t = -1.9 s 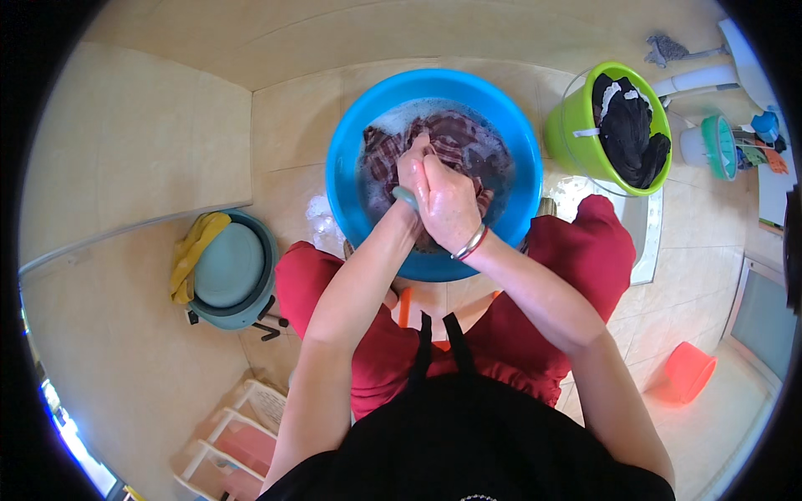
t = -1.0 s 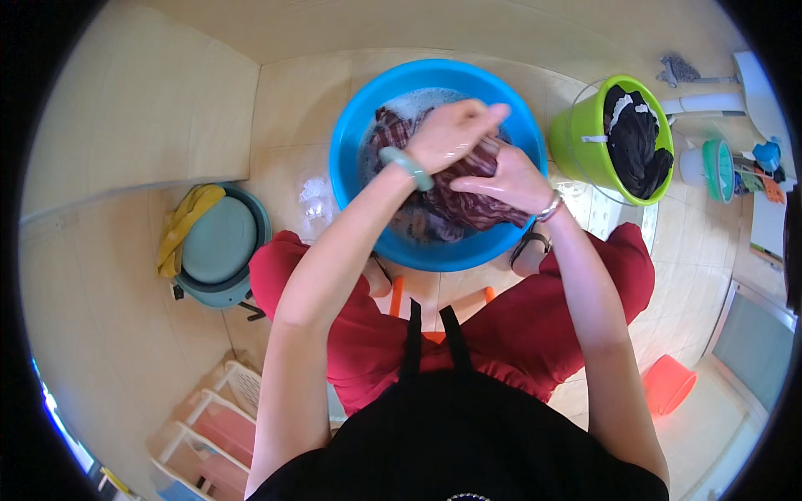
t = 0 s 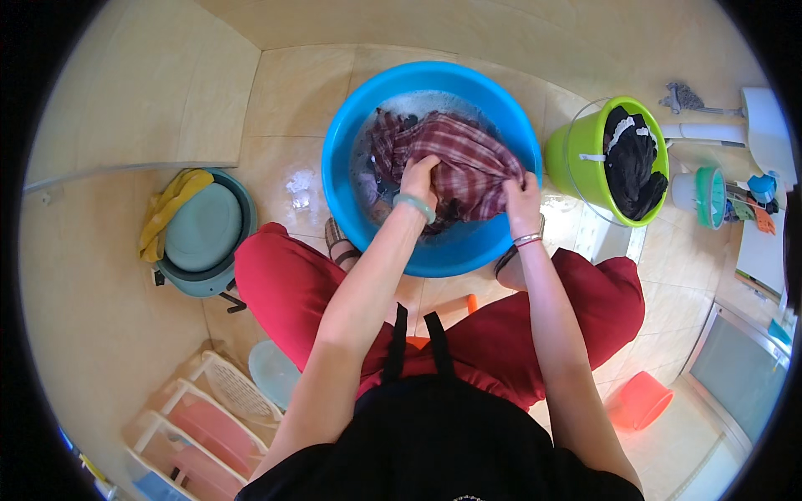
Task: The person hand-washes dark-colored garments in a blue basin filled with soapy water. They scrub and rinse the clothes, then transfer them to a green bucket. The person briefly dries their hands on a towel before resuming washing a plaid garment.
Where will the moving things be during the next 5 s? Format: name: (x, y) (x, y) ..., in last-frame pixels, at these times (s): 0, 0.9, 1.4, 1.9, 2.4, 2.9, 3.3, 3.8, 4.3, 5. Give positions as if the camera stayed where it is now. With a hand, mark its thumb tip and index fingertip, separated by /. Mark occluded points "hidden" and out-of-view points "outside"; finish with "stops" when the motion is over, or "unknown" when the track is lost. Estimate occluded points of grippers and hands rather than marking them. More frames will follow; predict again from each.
maroon plaid garment: (454, 160) (435, 168) (437, 169) (436, 168) (437, 172) (453, 180) (447, 174) (445, 164) (441, 164) (440, 171)
left hand: (430, 150)/(435, 144) (447, 185)/(462, 183) (452, 188)/(467, 185) (448, 185)/(464, 183) (447, 190)/(462, 187) (436, 168)/(462, 175) (450, 157)/(456, 145) (434, 162)/(444, 183) (437, 176)/(438, 193) (477, 182)/(475, 207)
right hand: (506, 183)/(510, 175) (465, 159)/(469, 179) (468, 158)/(472, 177) (465, 161)/(468, 179) (465, 163)/(469, 180) (509, 169)/(512, 161) (482, 186)/(489, 167) (427, 202)/(435, 210) (431, 190)/(436, 201) (474, 170)/(470, 189)

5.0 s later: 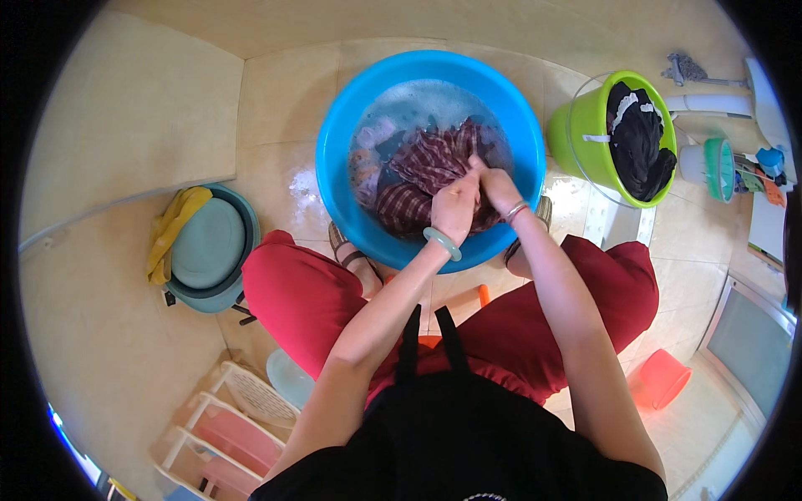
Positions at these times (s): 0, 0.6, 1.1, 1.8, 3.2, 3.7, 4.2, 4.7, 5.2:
maroon plaid garment: (436, 165) (456, 178) (451, 173) (455, 164) (448, 170) (447, 167) (456, 168) (434, 161) (464, 182)
left hand: (475, 174)/(475, 201) (444, 157)/(448, 152) (455, 173)/(470, 172) (482, 178)/(489, 170) (455, 165)/(469, 172) (455, 169)/(465, 174) (447, 161)/(456, 177) (411, 100)/(423, 93) (413, 128)/(432, 137)
right hand: (472, 160)/(470, 180) (437, 230)/(427, 206) (473, 155)/(477, 170) (502, 144)/(488, 155) (460, 153)/(464, 165) (464, 152)/(468, 164) (471, 146)/(475, 156) (434, 193)/(446, 142) (394, 242)/(402, 225)

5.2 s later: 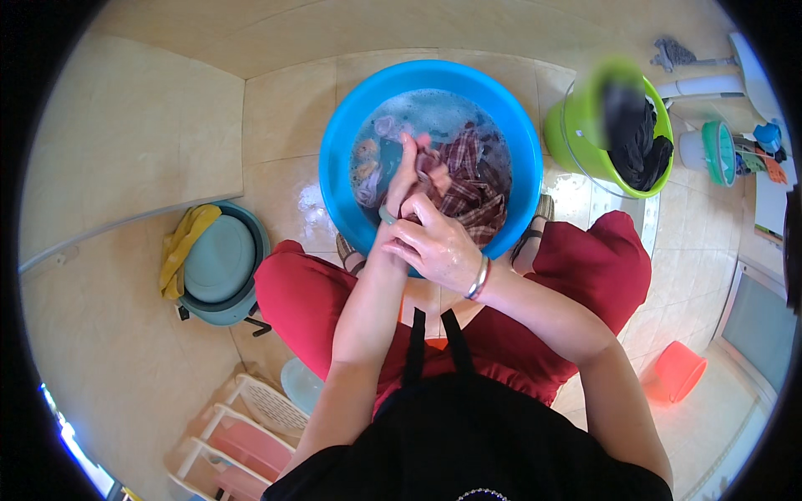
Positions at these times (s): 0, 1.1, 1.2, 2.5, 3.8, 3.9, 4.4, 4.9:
maroon plaid garment: (457, 185) (453, 187) (456, 188) (437, 161) (459, 174) (454, 169) (440, 164) (435, 156)
left hand: (406, 137)/(425, 145) (432, 166)/(442, 177) (427, 164)/(438, 174) (390, 133)/(403, 117) (410, 157)/(423, 166) (407, 162)/(419, 170) (450, 197)/(426, 163) (435, 145)/(435, 143)
right hand: (392, 247)/(399, 231) (456, 158)/(464, 158) (461, 154)/(467, 160) (432, 200)/(422, 172) (404, 192)/(415, 193) (414, 185)/(419, 186) (456, 125)/(441, 108) (463, 198)/(467, 181)

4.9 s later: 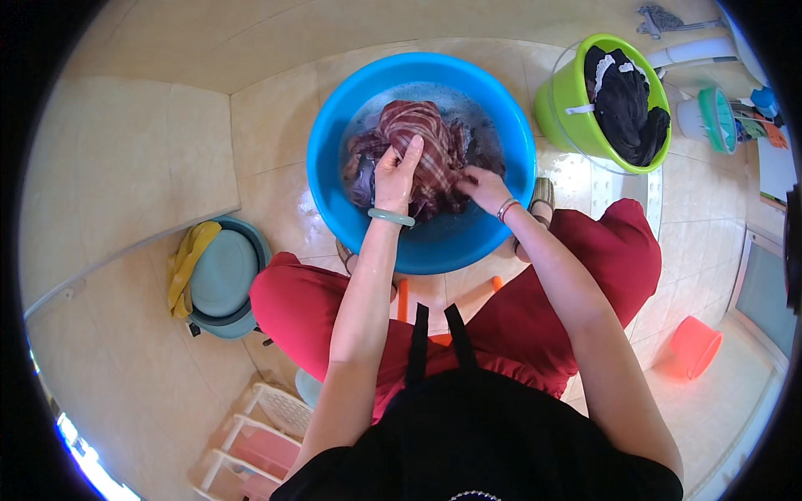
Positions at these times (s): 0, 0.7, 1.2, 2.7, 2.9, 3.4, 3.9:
left hand: (419, 140)/(420, 137) (420, 160)/(426, 169) (381, 147)/(398, 154) (387, 142)/(414, 151) (397, 135)/(425, 164) (406, 156)/(424, 173) (420, 174)/(433, 171)
right hand: (457, 189)/(460, 172) (445, 125)/(449, 99) (451, 185)/(445, 177) (424, 209)/(411, 195) (403, 203)/(415, 199) (411, 179)/(427, 186) (417, 167)/(422, 174)

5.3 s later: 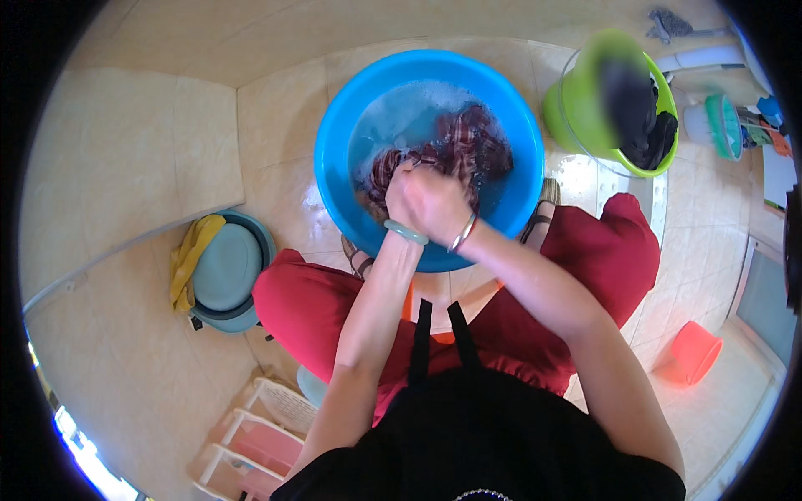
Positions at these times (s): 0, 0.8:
left hand: (406, 168)/(418, 166) (414, 155)/(417, 145)
right hand: (411, 183)/(414, 183) (458, 193)/(466, 160)

